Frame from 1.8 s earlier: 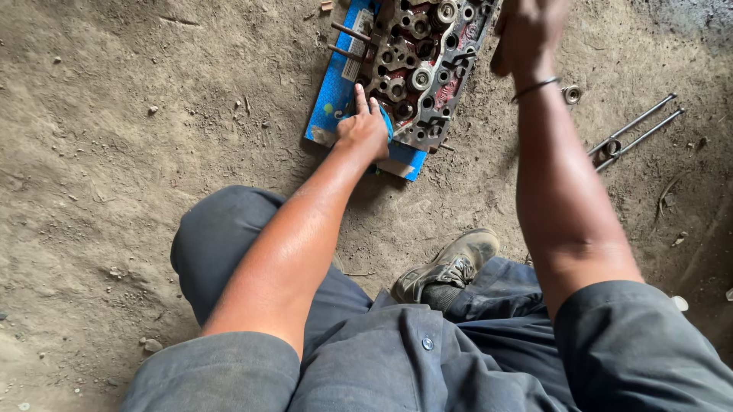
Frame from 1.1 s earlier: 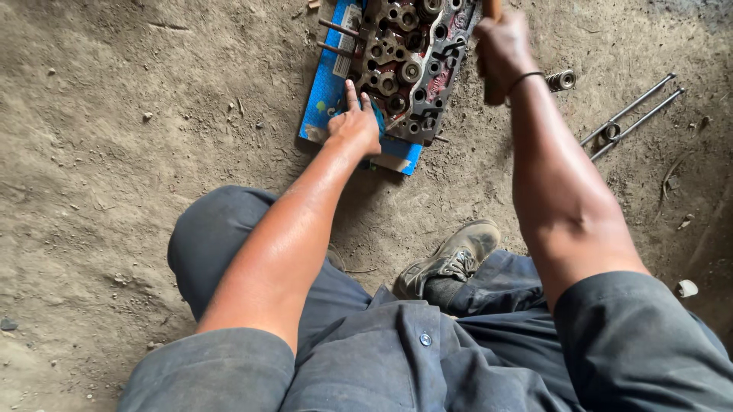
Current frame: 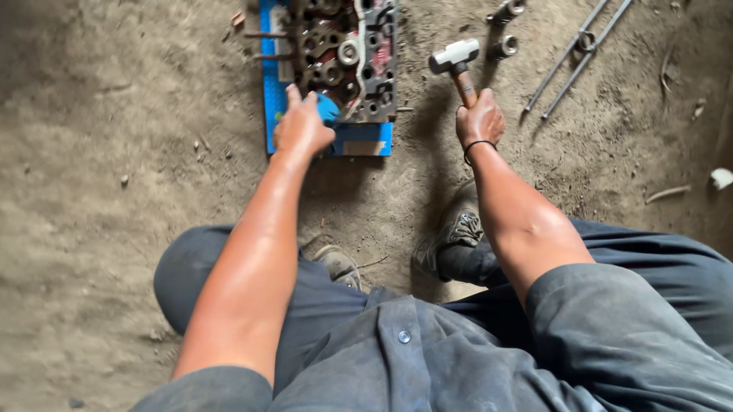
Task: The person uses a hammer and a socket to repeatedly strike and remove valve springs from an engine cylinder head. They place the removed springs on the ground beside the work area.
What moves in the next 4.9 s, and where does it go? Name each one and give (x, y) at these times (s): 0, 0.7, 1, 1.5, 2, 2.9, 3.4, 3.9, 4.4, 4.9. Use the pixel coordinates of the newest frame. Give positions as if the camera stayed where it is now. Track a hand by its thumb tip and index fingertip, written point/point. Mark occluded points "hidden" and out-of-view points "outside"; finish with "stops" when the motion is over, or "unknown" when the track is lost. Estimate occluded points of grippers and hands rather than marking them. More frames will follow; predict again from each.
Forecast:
small sledgehammer with orange wooden handle: (465, 87) (462, 114) stops
twin-rod valve spring compressor with centre ring: (585, 42) (611, 62) (620, 39) (513, 26) (343, 5) (357, 22) (358, 22) (366, 38) (366, 38) (369, 29)
crumpled blue rag: (325, 110) (274, 142) (290, 167) stops
left hand: (325, 131)/(310, 87) (269, 139)/(255, 130) (282, 127)/(229, 92) outside outside outside outside outside outside/(237, 6) (244, 8)/(249, 17)
right hand: (464, 109)/(479, 105) (541, 116)/(550, 116) (556, 80)/(555, 92) (466, 80)/(464, 84) (456, 40)/(456, 3) (445, 47)/(438, 4) outside (477, 16)/(468, 30) (456, 37)/(450, 45) (452, 47)/(448, 57)

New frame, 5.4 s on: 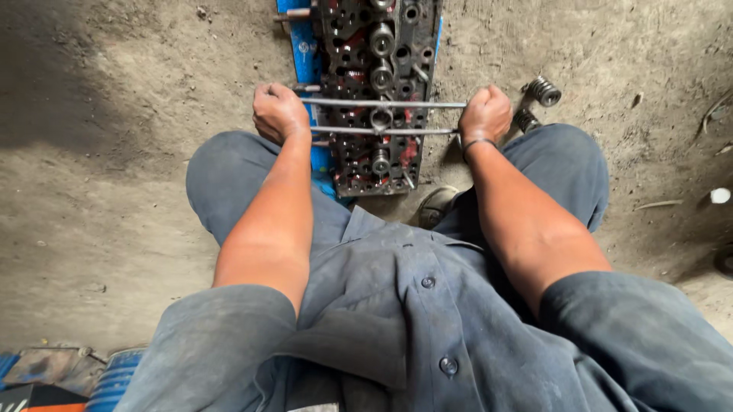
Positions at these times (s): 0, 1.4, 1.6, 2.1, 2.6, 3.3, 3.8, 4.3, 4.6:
twin-rod valve spring compressor with centre ring: (381, 117) (385, 129) (381, 140) (384, 143) (378, 124) (375, 101) stops
left hand: (270, 89)/(276, 91) (273, 129)/(276, 137) (269, 127)/(272, 130) (262, 120)/(268, 126) (258, 98)/(261, 96) (267, 68)/(267, 66) (248, 69)/(268, 82) (260, 73)/(266, 78) (264, 71)/(270, 71)
right hand: (484, 92)/(479, 100) (486, 105)/(482, 113) (484, 106)/(481, 115) (481, 84)/(479, 88) (493, 83)/(489, 81) (508, 76)/(496, 76) (505, 79)/(492, 89) (485, 74)/(483, 81) (480, 72)/(476, 79)

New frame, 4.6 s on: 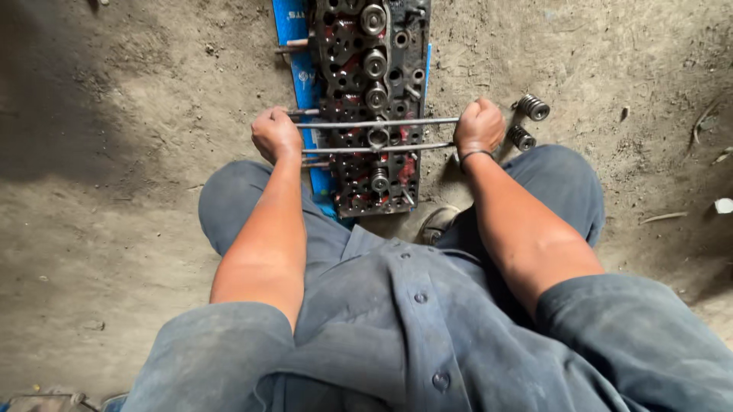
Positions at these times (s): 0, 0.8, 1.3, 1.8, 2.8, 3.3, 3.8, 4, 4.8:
twin-rod valve spring compressor with centre ring: (378, 136) (381, 121) (383, 147) (382, 159) (377, 132) (374, 157) (353, 171) (341, 150) (158, 221)
left hand: (276, 107)/(281, 107) (268, 117)/(278, 125) (269, 117)/(279, 125) (270, 123)/(279, 133) (273, 131)/(280, 135) (264, 135)/(272, 140) (229, 104)/(241, 113) (209, 80)/(224, 88) (70, 71)/(54, 53)
right hand: (477, 102)/(474, 109) (486, 92)/(486, 100) (488, 91)/(489, 77) (488, 85)/(484, 88) (479, 85)/(478, 90) (487, 101)/(484, 102) (497, 66)/(494, 69) (493, 48)/(490, 57) (284, 207)/(283, 205)

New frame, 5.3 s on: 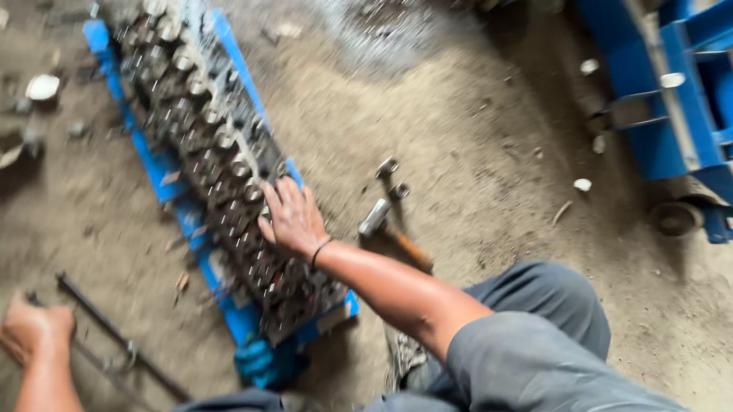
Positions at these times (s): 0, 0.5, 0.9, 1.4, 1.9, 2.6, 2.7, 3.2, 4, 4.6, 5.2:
small sledgehammer with orange wooden handle: (396, 237) (396, 237) (396, 237) (396, 237) (396, 237) (396, 237) (396, 237) (375, 233) (333, 270) (317, 279) (296, 293)
deep steel socket: hidden hidden hidden (101, 134) (99, 207) (305, 266) (302, 265) (266, 258) (245, 261) (253, 273) hidden
left hand: (60, 303)/(35, 289) (141, 174)/(121, 163) (101, 139)/(87, 137) (102, 128)/(91, 137) (92, 227)/(80, 214) (310, 279)/(305, 257) (310, 277)/(307, 257) (292, 249)/(288, 252) (262, 245)/(259, 254) (272, 263)/(264, 258) (270, 265)/(267, 269)
right hand: (260, 221)/(268, 186) (261, 243)/(265, 219) (251, 248)/(254, 219) (252, 237)/(257, 210) (271, 227)/(276, 202) unknown

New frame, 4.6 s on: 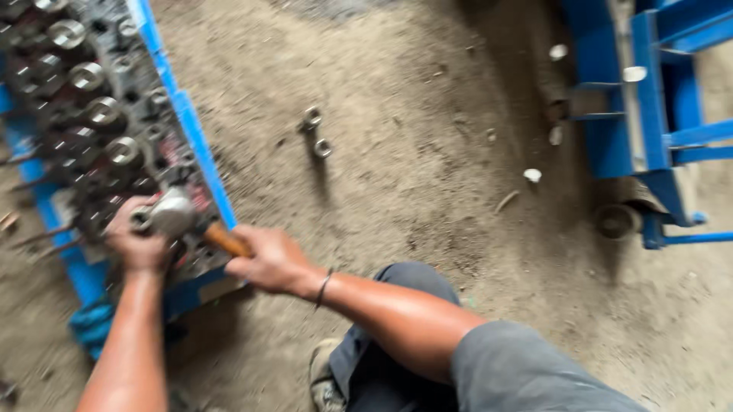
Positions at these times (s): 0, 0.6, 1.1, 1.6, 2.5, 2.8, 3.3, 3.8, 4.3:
small sledgehammer with orange wooden handle: (218, 237) (186, 252) (223, 238) (342, 205) (279, 220) (276, 228) (278, 223) (281, 206) (296, 219)
deep steel socket: (142, 220) hidden hidden (169, 202) (130, 200) (113, 200) (105, 193) (98, 213) (166, 211)
left hand: (170, 209)/(159, 203) (167, 211)/(162, 217) (185, 211)/(169, 197) (187, 193)/(172, 197) (166, 193)/(159, 198) (155, 187)/(148, 190) (149, 192)/(139, 196) (131, 204)/(125, 208) (181, 217)/(167, 191)
right hand: (232, 266)/(234, 240) (202, 280)/(212, 262) (226, 265)/(224, 242) (236, 233)/(226, 223) (279, 249)/(277, 245) (273, 254)/(272, 250) (275, 248)/(276, 246) (276, 228)/(280, 226) (301, 240)/(309, 223)

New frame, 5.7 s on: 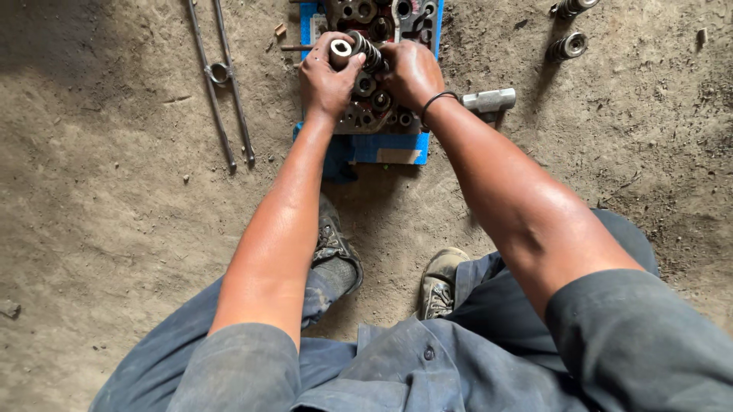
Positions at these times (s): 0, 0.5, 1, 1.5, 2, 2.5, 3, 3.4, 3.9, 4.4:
deep steel socket: (340, 53) (494, 28) (590, 123) (551, 118) (435, 165) (357, 86) (367, 83) (451, 117) (477, 125) (469, 142)
valve spring with round steel retainer: (369, 53) (509, 26) (603, 122) (610, 108) (582, 87) stops
left hand: (360, 54)/(350, 45) (504, 39)/(508, 15) (578, 133)/(596, 116) (562, 136)/(566, 114) (445, 164)/(438, 156) (360, 95)/(356, 84) (365, 96)/(362, 85) (458, 120)/(448, 112) (496, 129)/(493, 124) (490, 135)/(485, 131)
right hand: (379, 76)/(377, 51) (494, 50)/(493, 26) (605, 119)/(598, 109) (612, 105)/(610, 96) (588, 82)/(588, 70) (607, 73)/(605, 66) (603, 65)/(594, 60) (479, 120)/(476, 109) (501, 121)/(506, 120) (497, 141)/(493, 129)

